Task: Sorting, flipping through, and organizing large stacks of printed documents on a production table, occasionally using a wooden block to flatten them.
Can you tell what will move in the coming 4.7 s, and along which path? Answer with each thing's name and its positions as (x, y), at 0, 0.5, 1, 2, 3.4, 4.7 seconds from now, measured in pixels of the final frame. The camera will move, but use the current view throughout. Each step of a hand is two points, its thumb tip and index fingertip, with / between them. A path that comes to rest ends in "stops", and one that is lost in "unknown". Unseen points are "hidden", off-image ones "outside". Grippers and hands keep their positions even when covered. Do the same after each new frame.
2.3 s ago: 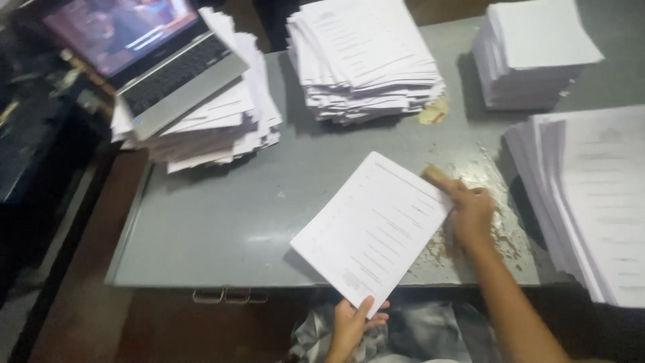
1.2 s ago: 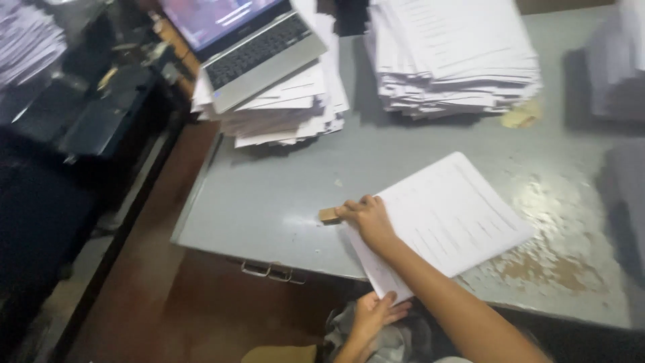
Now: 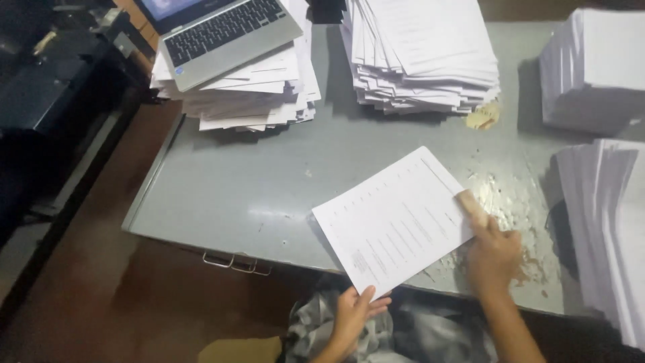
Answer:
wooden block: (473, 211) (518, 214) stops
thin sheaf of printed papers: (393, 222) (389, 263) (406, 260) (436, 292) outside hidden
left hand: (371, 285)/(376, 281) (326, 315)/(333, 312) (324, 287)/(325, 270) (342, 264)/(354, 264) (309, 225)/(317, 224) (316, 224)/(323, 229)

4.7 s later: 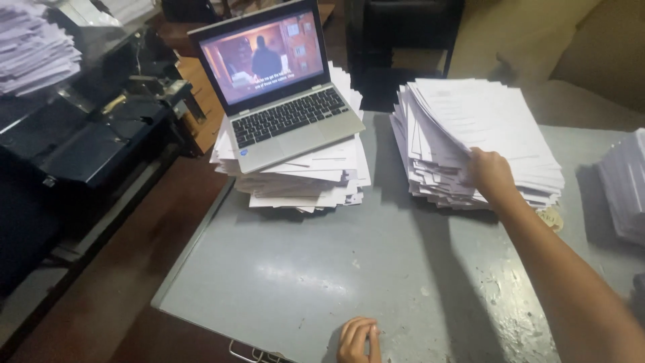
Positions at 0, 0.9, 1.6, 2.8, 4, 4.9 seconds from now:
thick sheaf of printed papers: (482, 126) hidden outside outside outside outside
left hand: (372, 324)/(379, 330) outside outside outside/(387, 317) (418, 360)/(393, 322) outside

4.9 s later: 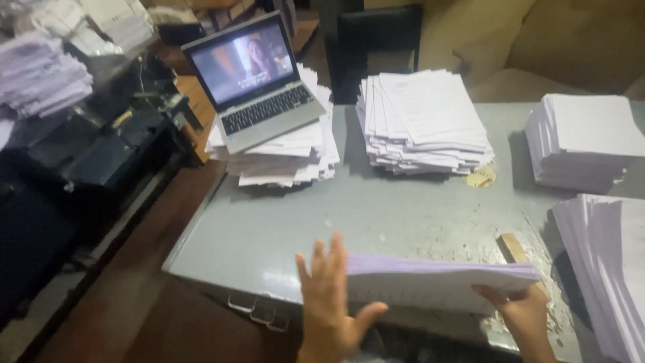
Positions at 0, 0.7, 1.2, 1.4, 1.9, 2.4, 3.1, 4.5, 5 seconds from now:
thick sheaf of printed papers: (438, 282) (428, 282) (427, 285) (426, 285) (421, 272) (407, 274) (408, 273) (418, 277) (418, 275)
left hand: (387, 302)/(345, 249) (367, 289)/(340, 258) (361, 283)/(347, 271) (357, 288)/(353, 280) (354, 294)/(349, 286) (344, 283)/(350, 289) (346, 284)/(351, 285) (395, 313)/(390, 321) (362, 303)/(368, 309)
right hand: (476, 287)/(495, 273) (476, 290)/(494, 275) (476, 298)/(487, 286) (475, 301)/(481, 293) (472, 309)/(478, 296) (469, 304)/(486, 284) (432, 316)/(427, 295) (412, 318)/(404, 307) (411, 319)/(402, 296)

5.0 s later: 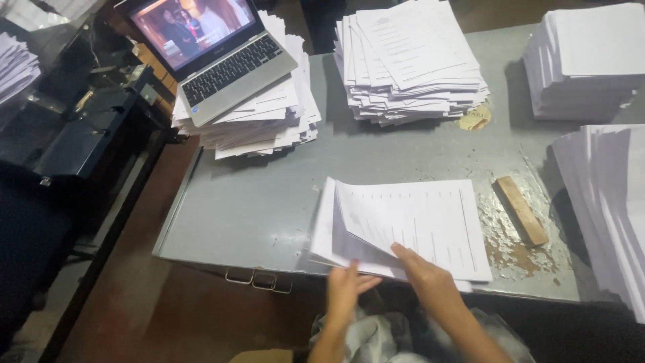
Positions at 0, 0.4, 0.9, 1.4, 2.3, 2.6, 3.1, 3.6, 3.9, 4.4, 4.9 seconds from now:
thick sheaf of printed papers: (411, 228) (239, 229) (376, 145) (406, 218) (404, 223) stops
left hand: (355, 261)/(362, 265) (234, 276)/(238, 289) (298, 222)/(310, 220) (369, 262)/(372, 255) (375, 267)/(374, 263) (378, 269)/(376, 262) (386, 276)/(381, 265) (386, 275)/(381, 264) (384, 275)/(382, 265) (382, 271)/(385, 269) (375, 289)/(378, 292)
right hand: (405, 272)/(394, 250) (400, 273)/(386, 256) (450, 254)/(404, 265) (479, 246)/(491, 205) (421, 268)/(411, 244) (408, 276)/(398, 256) (405, 276)/(398, 260) (399, 275)/(399, 259) (398, 273)/(398, 259) (395, 277)/(398, 256) (409, 261)/(417, 262)

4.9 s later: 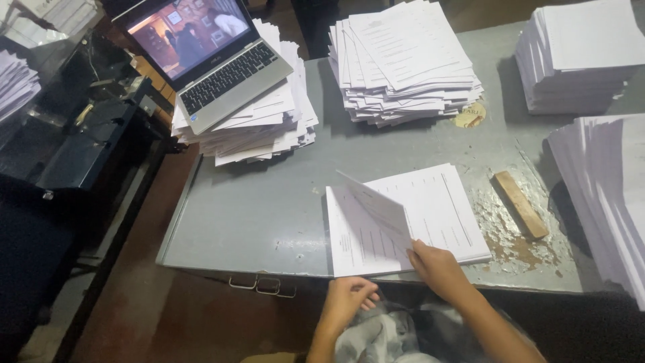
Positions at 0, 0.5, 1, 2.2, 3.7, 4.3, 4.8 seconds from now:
thick sheaf of printed papers: (403, 218) (402, 221) (403, 221) (445, 179) (401, 220) (498, 216) (630, 211)
folded printed sheet: hidden hidden hidden (255, 199) (167, 267) (290, 163) (403, 216)
left hand: (376, 284)/(378, 286) (359, 278)/(364, 260) (360, 276)/(366, 260) (198, 235)/(204, 213) (175, 323)/(181, 316) (242, 245)/(243, 222) (370, 256)/(374, 239)
right hand: (408, 255)/(416, 256) (409, 252)/(412, 254) (408, 252)/(411, 255) (435, 239)/(421, 228) (397, 269)/(382, 250) unknown

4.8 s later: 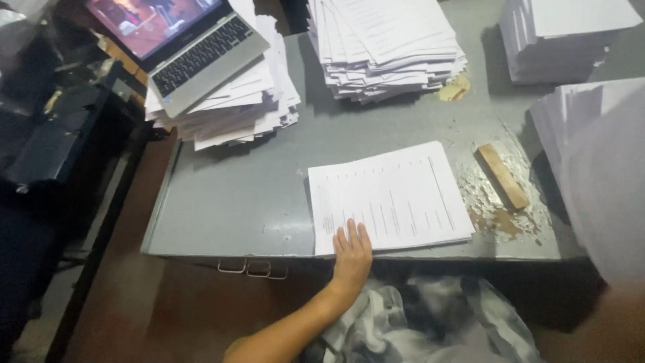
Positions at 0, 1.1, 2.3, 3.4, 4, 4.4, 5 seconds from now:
thick sheaf of printed papers: (610, 187) (385, 199) (392, 186) (391, 238) (391, 211) (389, 189) (383, 195)
left hand: (357, 242)/(361, 225) (329, 238)/(311, 224) (327, 231)/(318, 230) (334, 257)/(338, 244) (334, 237)/(330, 230) (335, 234)/(316, 222) (355, 250)/(375, 236)
right hand: (616, 232)/(618, 232) (420, 238)/(419, 225) (448, 224)/(490, 189) (457, 252)/(433, 242) (440, 241)/(461, 232) (434, 232)/(464, 192) (435, 229)/(443, 191)

